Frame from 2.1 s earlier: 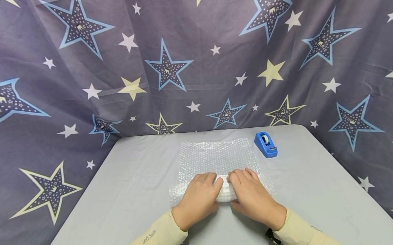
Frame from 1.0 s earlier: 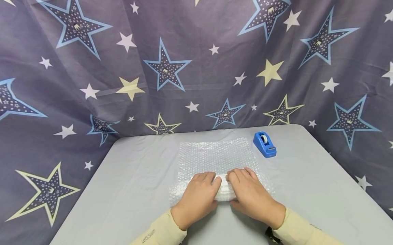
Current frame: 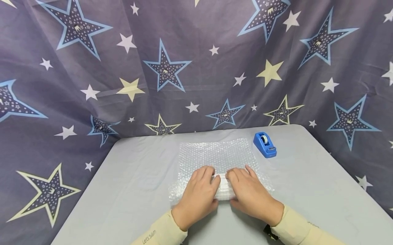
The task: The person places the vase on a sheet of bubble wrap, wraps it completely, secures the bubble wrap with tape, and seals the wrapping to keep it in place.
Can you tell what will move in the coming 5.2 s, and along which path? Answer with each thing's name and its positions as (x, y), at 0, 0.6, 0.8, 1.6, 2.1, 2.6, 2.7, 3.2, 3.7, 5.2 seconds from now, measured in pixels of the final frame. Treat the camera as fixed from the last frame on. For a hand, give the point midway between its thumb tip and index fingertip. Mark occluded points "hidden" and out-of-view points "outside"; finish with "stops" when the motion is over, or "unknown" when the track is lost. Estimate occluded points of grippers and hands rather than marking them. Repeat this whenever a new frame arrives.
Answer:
white vase: (223, 186) (223, 187) (223, 187) (223, 186) (223, 187) (223, 189) (223, 190) (223, 195) (223, 196) (223, 192)
left hand: (211, 188) (210, 183) (209, 182) (209, 185) (209, 188) (208, 191) (208, 192) stops
right hand: (224, 188) (225, 188) (225, 188) (225, 187) (226, 187) (226, 190) (226, 191) (227, 195) (228, 197) (226, 191)

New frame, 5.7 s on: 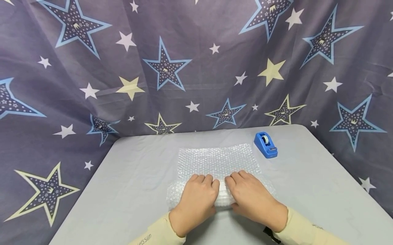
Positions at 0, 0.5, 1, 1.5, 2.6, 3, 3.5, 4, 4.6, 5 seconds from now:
white vase: (223, 193) (222, 191) (222, 190) (222, 190) (222, 188) (221, 187) (221, 187) stops
left hand: (205, 196) (205, 194) (205, 192) (206, 189) (207, 187) (207, 187) (206, 187) (205, 185) stops
right hand: (226, 193) (225, 191) (226, 189) (225, 188) (224, 184) stops

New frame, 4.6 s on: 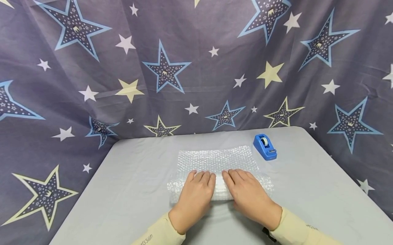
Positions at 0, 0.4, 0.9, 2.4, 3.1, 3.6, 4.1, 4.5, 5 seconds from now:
clear bubble wrap sheet: (219, 174) (219, 174) (219, 173) (219, 175) (220, 184) stops
white vase: (220, 187) (220, 186) (220, 185) (221, 187) (223, 197) stops
left hand: (205, 185) (205, 185) (205, 183) (205, 186) (204, 198) stops
right hand: (224, 183) (223, 184) (223, 183) (225, 185) (228, 196) stops

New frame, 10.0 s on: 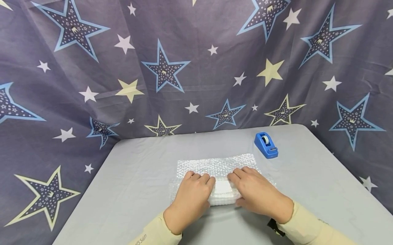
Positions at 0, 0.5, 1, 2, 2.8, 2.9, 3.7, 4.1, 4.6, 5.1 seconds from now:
left hand: (203, 191) (203, 191) (203, 191) (202, 189) (202, 188) (202, 188) (201, 186) (203, 184) (201, 182) (201, 181)

